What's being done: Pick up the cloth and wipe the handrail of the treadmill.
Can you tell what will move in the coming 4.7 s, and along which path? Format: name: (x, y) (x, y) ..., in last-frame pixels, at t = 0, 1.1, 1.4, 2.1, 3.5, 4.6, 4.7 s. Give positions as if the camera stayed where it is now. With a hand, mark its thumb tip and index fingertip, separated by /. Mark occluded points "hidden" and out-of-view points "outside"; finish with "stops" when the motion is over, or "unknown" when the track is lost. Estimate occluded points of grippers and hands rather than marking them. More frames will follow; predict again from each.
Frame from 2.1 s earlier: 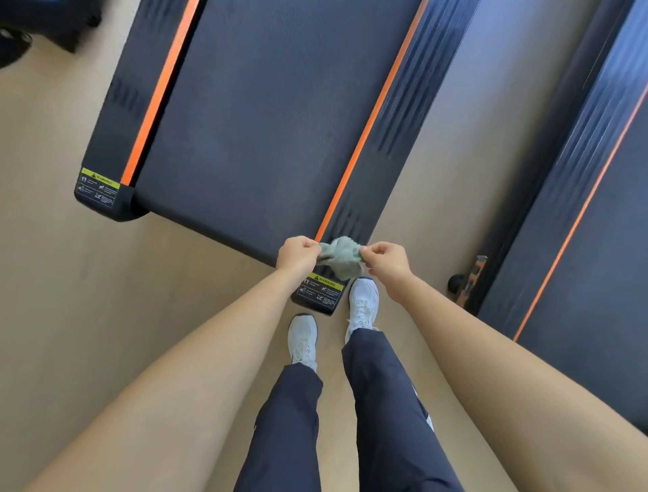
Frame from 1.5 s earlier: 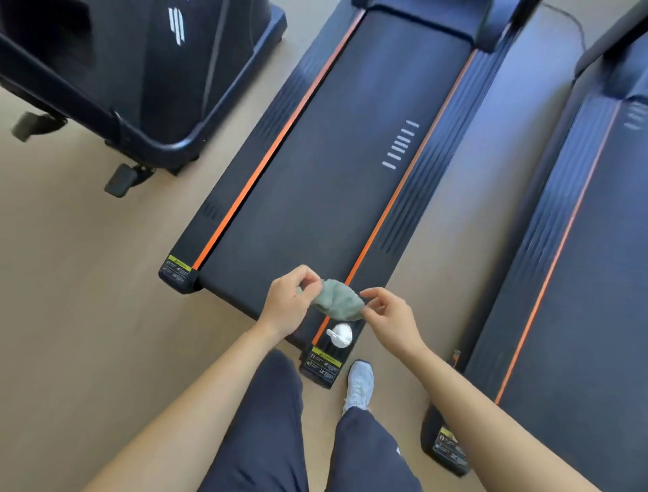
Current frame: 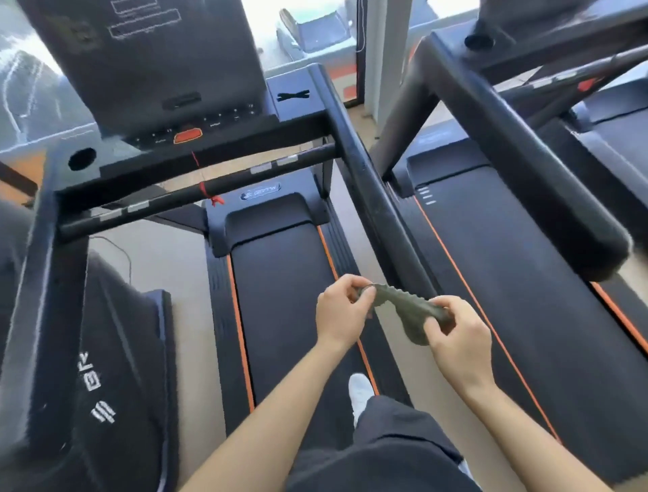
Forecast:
green cleaning cloth: (409, 309) (398, 248) (387, 223) (365, 168) (299, 87) (312, 84) (312, 84)
left hand: (370, 291)/(373, 292) (396, 244)/(409, 234) (382, 224)/(398, 211) (363, 170)/(370, 160) (294, 94)/(293, 78) (315, 87)/(316, 67) (311, 95)/(315, 77)
right hand: (432, 321)/(430, 305) (392, 275)/(419, 251) (381, 246)/(407, 229) (363, 186)/(378, 172) (303, 97)/(313, 83) (316, 92)/(329, 77) (316, 101)/(331, 82)

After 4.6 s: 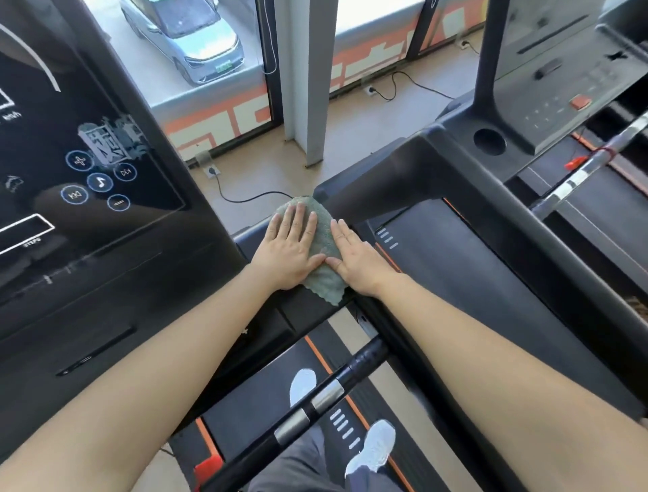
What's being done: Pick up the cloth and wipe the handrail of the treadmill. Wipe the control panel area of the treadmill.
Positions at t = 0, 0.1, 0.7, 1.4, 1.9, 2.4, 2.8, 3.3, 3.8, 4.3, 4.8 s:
green cleaning cloth: (320, 249) (323, 252) (355, 278) (418, 359) (503, 469) outside outside outside outside (441, 386) (425, 363)
left hand: (324, 251)/(311, 211) (325, 269)/(314, 228) (351, 315)/(355, 269) (414, 379)/(426, 333) (483, 481)/(507, 444) outside outside outside outside/(528, 469) (419, 404)/(440, 366) (418, 372)/(422, 332)
right hand: (326, 257)/(334, 222) (332, 272)/(340, 233) (364, 320)/(387, 285) (431, 366)/(441, 362) outside/(533, 465) outside outside outside outside/(551, 479) (446, 423)/(464, 379) (426, 393)/(442, 344)

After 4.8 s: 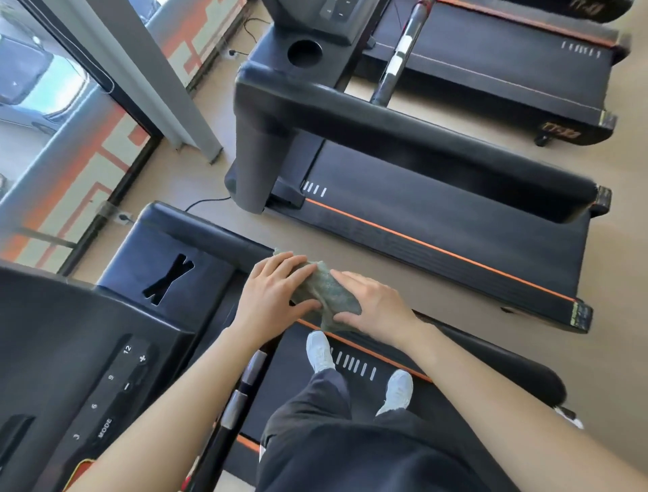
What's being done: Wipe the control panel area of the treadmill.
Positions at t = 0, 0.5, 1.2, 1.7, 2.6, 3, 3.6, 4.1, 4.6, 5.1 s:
green cleaning cloth: (323, 291) (397, 326) (532, 388) (513, 388) (374, 332) (322, 305) (399, 338) (499, 380) (544, 393) (543, 384)
left hand: (318, 303)/(311, 266) (385, 341)/(389, 301) (524, 399)/(521, 383) (495, 410)/(495, 394) (375, 341)/(352, 321) (317, 307)/(303, 293) (405, 345)/(377, 328) (507, 397)/(498, 387) (546, 421)/(544, 406) (540, 373)/(540, 358)
right hand: (335, 315)/(332, 266) (405, 358)/(416, 312) (551, 412)/(556, 383) (518, 421)/(522, 385) (387, 340)/(358, 307) (332, 317)/(301, 286) (432, 362)/(406, 330) (529, 402)/(522, 372) (559, 401)/(552, 375) (564, 394)/(555, 378)

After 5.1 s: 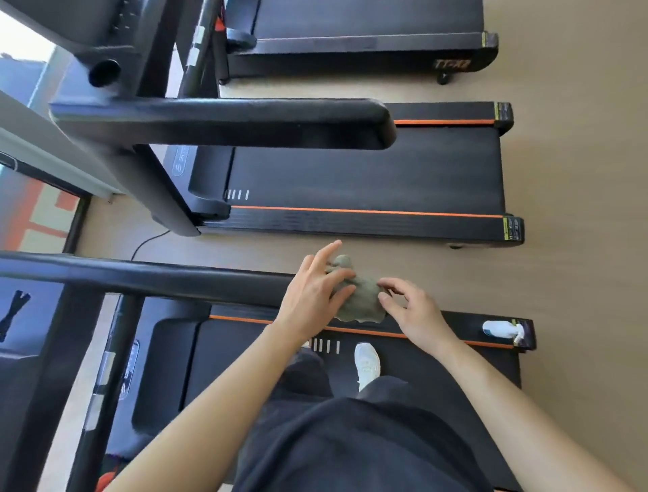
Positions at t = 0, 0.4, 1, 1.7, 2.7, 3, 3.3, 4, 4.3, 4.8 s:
green cleaning cloth: (359, 295) (347, 293) (286, 287) (229, 279) (55, 263) (68, 263) (118, 267) (240, 281) (284, 285) (343, 295)
left hand: (350, 286)/(351, 273) (341, 287)/(343, 281) (259, 293)/(283, 268) (225, 273)/(231, 265) (40, 255)/(59, 248) (56, 255)/(74, 249) (99, 271)/(114, 254) (223, 292)/(236, 264) (267, 297)/(278, 268) (324, 313)/(326, 274)
right hand: (380, 297)/(374, 286) (366, 276)/(368, 297) (303, 272)/(316, 291) (232, 273)/(239, 272) (62, 262)/(78, 258) (76, 260)/(93, 260) (120, 269)/(129, 264) (241, 286)/(261, 269) (287, 293)/(305, 271) (345, 312)/(368, 276)

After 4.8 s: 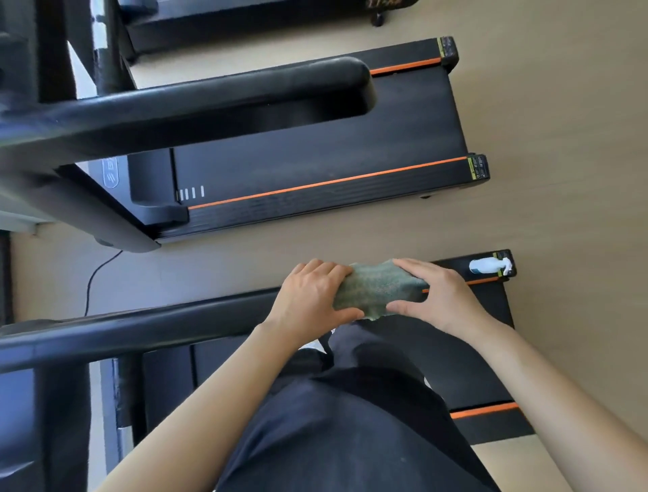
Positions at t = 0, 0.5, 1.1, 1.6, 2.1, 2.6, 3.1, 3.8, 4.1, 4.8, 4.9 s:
green cleaning cloth: (375, 289) (345, 296) (163, 338) (117, 419) (121, 392) (126, 451) (119, 449) outside outside outside outside
left hand: (361, 314)/(348, 270) (311, 312)/(311, 305) (146, 377)/(145, 376) (120, 442)/(109, 460) (134, 404)/(111, 398) (133, 485)/(128, 467) (129, 476)/(126, 458) (54, 415)/(26, 394) outside (31, 406)/outside (28, 407)/outside
right hand: (387, 308)/(392, 261) (365, 317)/(372, 292) (213, 336)/(191, 315) (150, 381)/(115, 386) (139, 378)/(119, 382) (149, 425)/(130, 442) (130, 415)/(127, 426) (70, 383)/(24, 383) (73, 369)/(38, 325) (71, 365)/(52, 317) (70, 366)/(51, 317)

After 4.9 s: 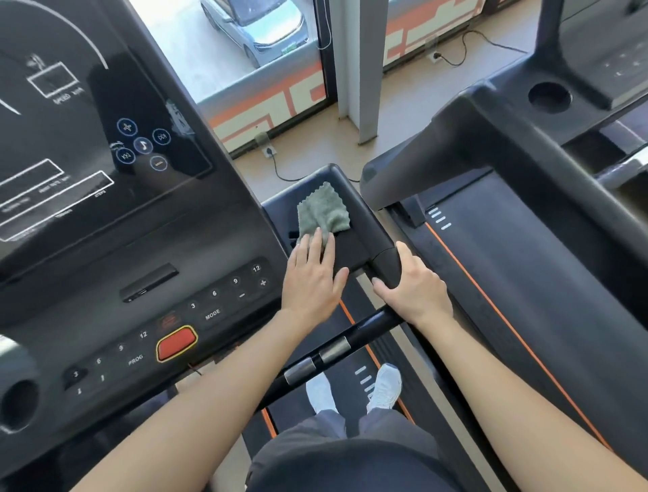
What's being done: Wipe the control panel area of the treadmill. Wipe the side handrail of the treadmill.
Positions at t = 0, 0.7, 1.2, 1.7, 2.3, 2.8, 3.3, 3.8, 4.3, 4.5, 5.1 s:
green cleaning cloth: (322, 213) (338, 269) (358, 322) (372, 314) (282, 387) (272, 379) (253, 389) (269, 394) (268, 384) (292, 371) (372, 323)
left hand: (344, 267)/(325, 238) (322, 310)/(341, 303) (353, 354)/(351, 338) (365, 340)/(363, 323) (269, 384)/(265, 384) (265, 396)/(254, 396) (223, 383)/(210, 389) (252, 437)/(256, 434) (264, 406)/(253, 376) (283, 394)/(275, 366) (353, 339)/(351, 319)
right hand: (377, 277)/(402, 243) (377, 278)/(402, 244) (366, 349)/(353, 330) (383, 343)/(382, 329) (297, 385)/(298, 388) (297, 381)/(285, 352) (292, 359)/(284, 358) (299, 431)/(307, 418) (276, 405)/(266, 377) (307, 386)/(296, 358) (389, 358)/(383, 327)

